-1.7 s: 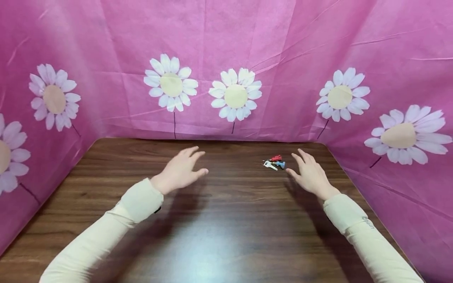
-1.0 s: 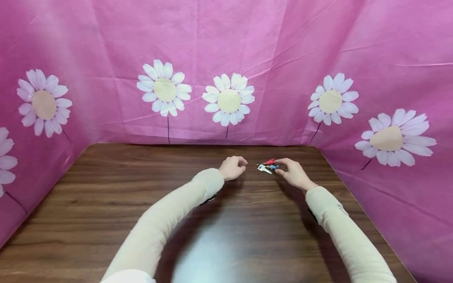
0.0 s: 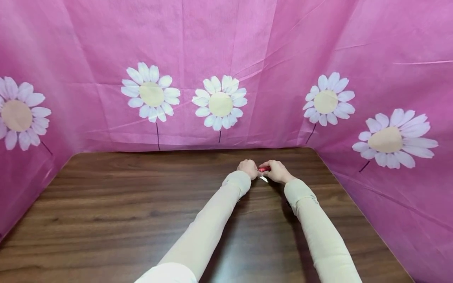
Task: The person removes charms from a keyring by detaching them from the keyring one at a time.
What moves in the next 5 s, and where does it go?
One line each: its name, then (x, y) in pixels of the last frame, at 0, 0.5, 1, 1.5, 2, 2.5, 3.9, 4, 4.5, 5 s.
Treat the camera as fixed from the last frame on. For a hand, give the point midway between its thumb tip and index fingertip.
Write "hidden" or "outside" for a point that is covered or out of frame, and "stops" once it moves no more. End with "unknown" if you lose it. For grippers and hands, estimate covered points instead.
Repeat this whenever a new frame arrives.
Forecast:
keyring with silver key and blue charm: (262, 177) (260, 179) (258, 178) (252, 167) (243, 170) (232, 178) (221, 181) (223, 183) (229, 184) (231, 184)
red charm: (263, 169) (263, 170) (261, 168) (261, 162) (256, 165) (243, 178) (244, 175) (245, 174) (248, 176) (249, 174)
left hand: (265, 176) (261, 178) (259, 178) (254, 167) (247, 164) (243, 173) (226, 176) (226, 175) (233, 175) (234, 174)
right hand: (266, 172) (265, 174) (264, 172) (262, 165) (256, 168) (244, 178) (237, 175) stops

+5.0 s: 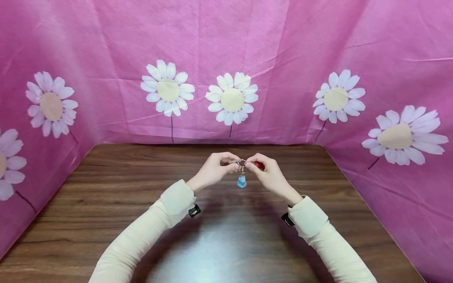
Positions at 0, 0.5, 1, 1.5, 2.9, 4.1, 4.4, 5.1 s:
keyring with silver key and blue charm: (241, 175) (239, 176) (236, 178) (236, 177) (234, 182) (236, 187) (237, 188) (233, 184)
red charm: (259, 165) (255, 169) (253, 171) (252, 170) (250, 173) hidden hidden (252, 174)
left hand: (244, 165) (241, 166) (239, 166) (240, 164) (241, 166) (245, 173) (244, 174) (242, 177)
right hand: (250, 166) (246, 170) (243, 174) (243, 172) (240, 174) (243, 177) (243, 177) (246, 176)

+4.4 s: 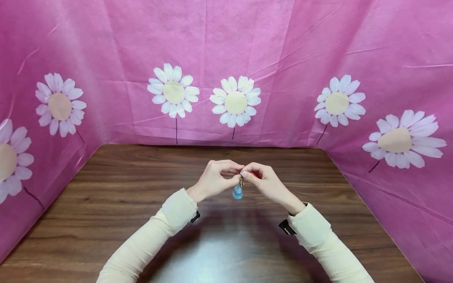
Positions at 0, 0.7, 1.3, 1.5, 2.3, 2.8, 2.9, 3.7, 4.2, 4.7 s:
keyring with silver key and blue charm: (239, 186) (236, 183) (243, 189) (238, 190) (237, 177) (238, 181) (240, 183) (231, 186) (234, 182) (235, 183)
left hand: (247, 173) (244, 177) (246, 176) (247, 176) (241, 165) (242, 171) stops

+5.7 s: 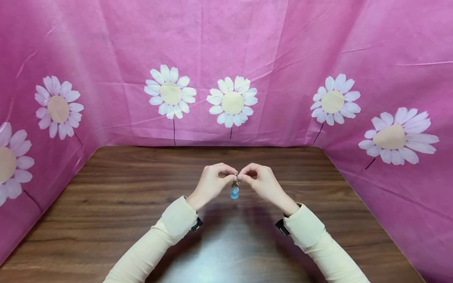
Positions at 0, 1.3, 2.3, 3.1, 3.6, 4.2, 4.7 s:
keyring with silver key and blue charm: (235, 186) (237, 183) (228, 184) (226, 174) (225, 186) (221, 195) (221, 199)
red charm: hidden hidden (245, 173) (243, 169) (243, 170) (232, 157) (235, 164)
left hand: (241, 176) (241, 173) (232, 174) (225, 164) (225, 176) (225, 187) (226, 191)
right hand: (244, 178) (244, 175) (243, 178) (246, 174) (246, 173) (235, 161) (240, 167)

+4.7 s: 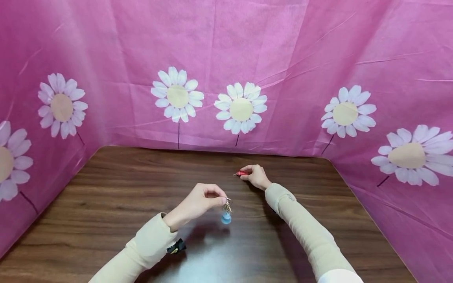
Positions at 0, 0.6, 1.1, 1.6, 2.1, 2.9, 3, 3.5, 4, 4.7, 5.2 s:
keyring with silver key and blue charm: (226, 211) (225, 208) (227, 203) (226, 199) (226, 196) (234, 193) (235, 194) (235, 194) (236, 199) (237, 205) (236, 207)
left hand: (232, 203) (230, 201) (231, 194) (230, 189) (233, 183) (233, 183) (233, 184) (235, 185) (237, 192) (238, 196) (238, 197)
right hand: (245, 175) (248, 175) (255, 166) (241, 173) (231, 194) (236, 189) (237, 190) (241, 190) (243, 196) (240, 199) (240, 201)

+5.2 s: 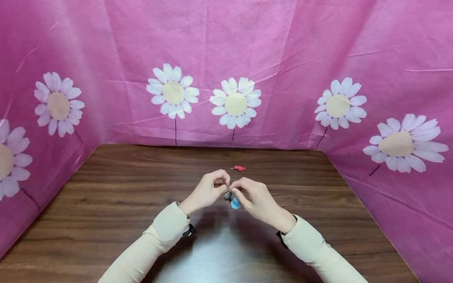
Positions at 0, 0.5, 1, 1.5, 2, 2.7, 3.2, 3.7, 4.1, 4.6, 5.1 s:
keyring with silver key and blue charm: (231, 197) (230, 199) (232, 201) (235, 195) (238, 194) (238, 188) (235, 188) (235, 186) (236, 185) (236, 185) (237, 189)
right hand: (235, 192) (235, 192) (235, 192) (239, 187) (239, 182) (239, 188) (241, 189) (244, 189) (246, 186) (246, 183) (242, 185)

